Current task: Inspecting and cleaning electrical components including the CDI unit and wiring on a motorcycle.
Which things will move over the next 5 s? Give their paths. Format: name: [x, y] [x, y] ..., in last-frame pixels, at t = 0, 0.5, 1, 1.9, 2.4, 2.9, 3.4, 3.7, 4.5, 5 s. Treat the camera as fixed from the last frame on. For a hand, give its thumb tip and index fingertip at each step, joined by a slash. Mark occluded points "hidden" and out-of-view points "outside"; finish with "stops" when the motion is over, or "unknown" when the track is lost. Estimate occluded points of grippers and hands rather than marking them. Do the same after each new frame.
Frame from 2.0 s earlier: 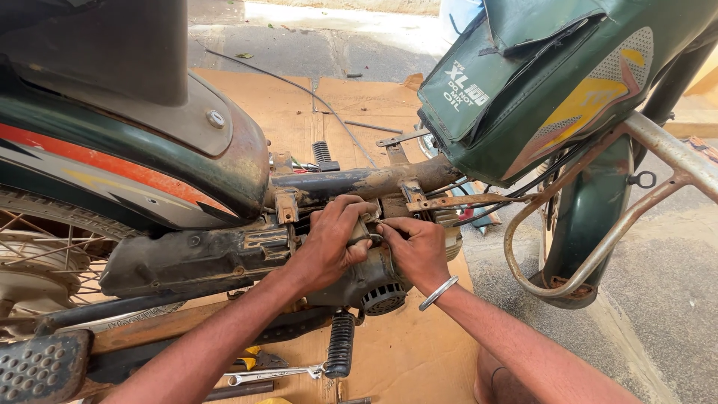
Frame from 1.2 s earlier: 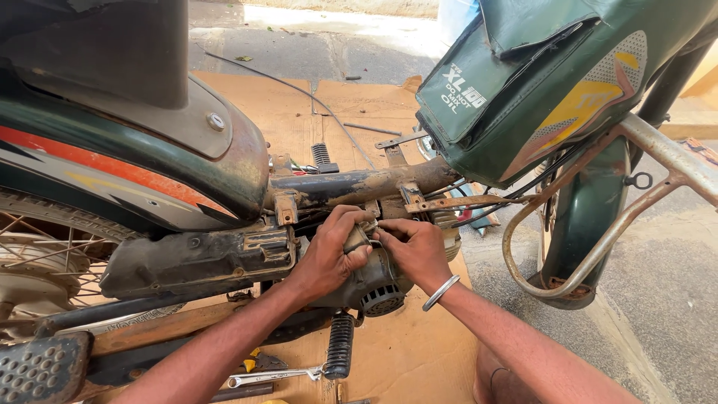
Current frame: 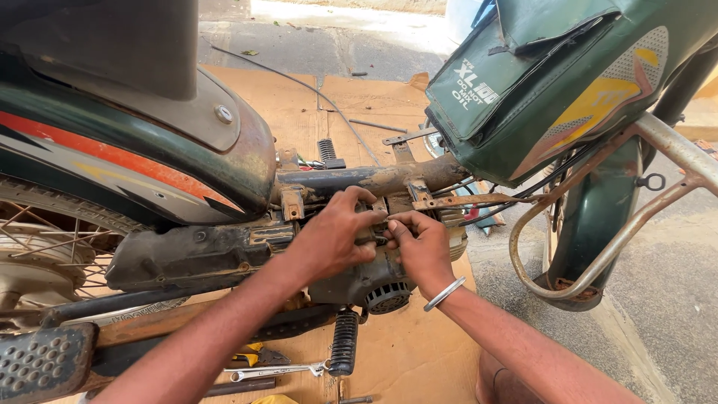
small dusty CDI unit with wire connector: [367, 233] [371, 230] [367, 229] [369, 223] [368, 223] [366, 222] [358, 209] stops
left hand: [368, 252]/[381, 212] [363, 243]/[388, 210] [358, 236]/[382, 202] [360, 235]/[380, 194] [365, 234]/[381, 193] [369, 234]/[381, 195] [370, 234]/[364, 171] [369, 233]/[361, 189] [364, 224]/[361, 190] [362, 225]/[362, 189]
right hand: [391, 223]/[387, 223] [394, 218]/[391, 220] [394, 218]/[390, 213] [393, 229]/[389, 213] [391, 229]/[389, 215] [393, 225]/[393, 218] [389, 200]/[381, 191] [386, 204]/[379, 198] stops

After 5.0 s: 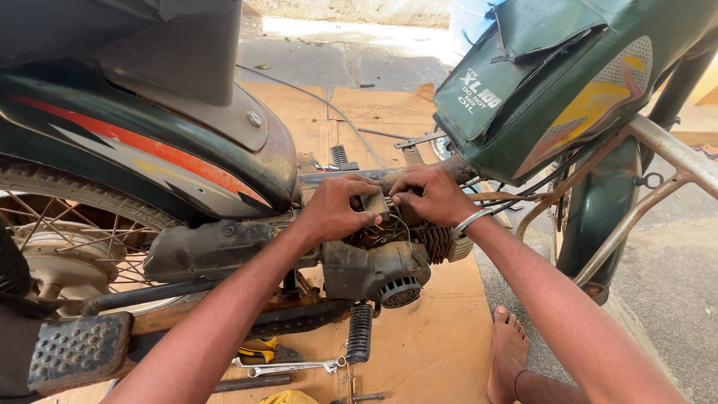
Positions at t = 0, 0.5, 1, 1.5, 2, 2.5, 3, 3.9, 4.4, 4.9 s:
left hand: [378, 219]/[377, 187] [378, 222]/[378, 188] [379, 221]/[379, 191] [379, 225]/[379, 194] [372, 225]/[385, 188] [373, 224]/[383, 194] [373, 222]/[380, 192] [375, 227]/[382, 193] [373, 230]/[385, 189] [373, 229]/[391, 191]

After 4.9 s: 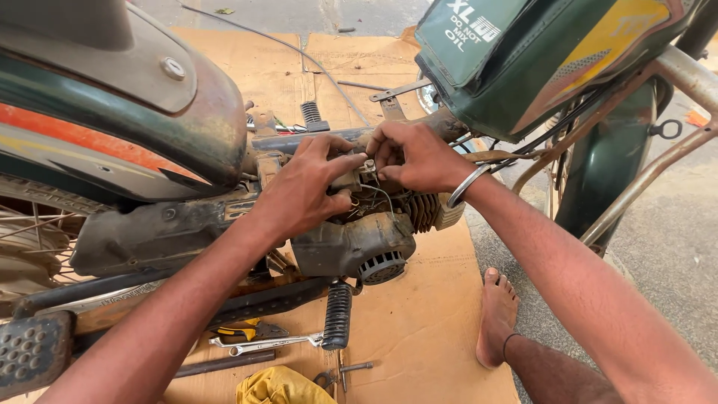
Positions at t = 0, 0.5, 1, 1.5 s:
left hand: [342, 201]/[361, 155] [347, 201]/[351, 155] [343, 201]/[354, 161] [323, 193]/[356, 163]
right hand: [385, 171]/[376, 155] [399, 182]/[389, 171] [414, 239]/[395, 223] [406, 249]/[396, 243]

